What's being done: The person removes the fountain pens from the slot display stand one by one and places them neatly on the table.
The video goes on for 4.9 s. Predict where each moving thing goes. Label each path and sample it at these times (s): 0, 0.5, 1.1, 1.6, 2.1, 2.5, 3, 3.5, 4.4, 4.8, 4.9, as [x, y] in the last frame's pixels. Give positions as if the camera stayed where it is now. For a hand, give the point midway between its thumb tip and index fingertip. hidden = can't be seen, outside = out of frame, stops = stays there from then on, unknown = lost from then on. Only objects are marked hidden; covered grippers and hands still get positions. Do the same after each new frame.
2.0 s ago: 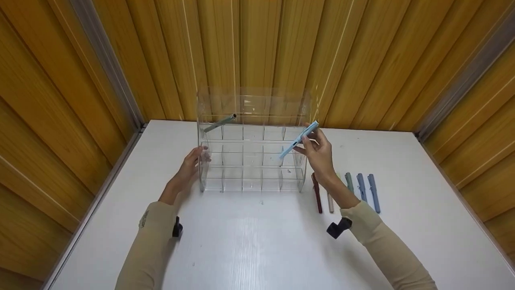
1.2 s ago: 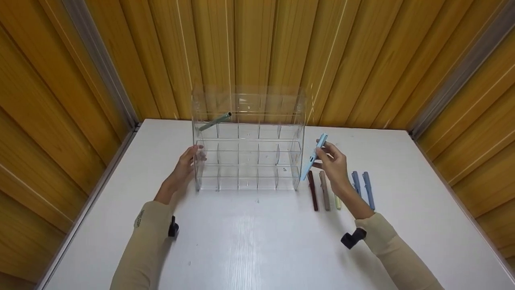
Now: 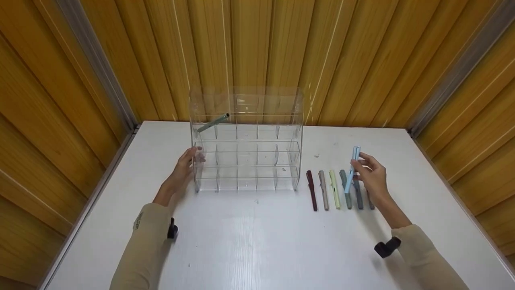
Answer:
light blue fountain pen: [352, 170] [366, 173] [378, 175] [382, 184] [383, 192] stops
right hand: [360, 159] [372, 163] [381, 165] [386, 174] [383, 183] [383, 183] [385, 182] [380, 170] [327, 157] [307, 154] [301, 153]

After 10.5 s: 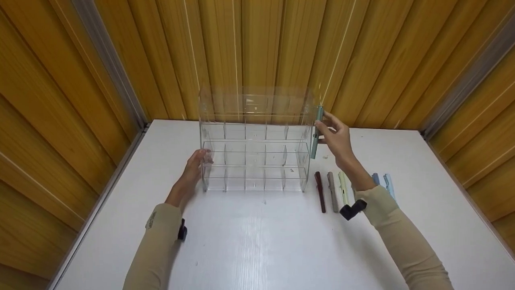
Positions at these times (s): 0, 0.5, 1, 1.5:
gray-green fountain pen: [317, 133] [332, 139] [342, 146] [354, 154]
right hand: [324, 119] [337, 125] [347, 134] [361, 143]

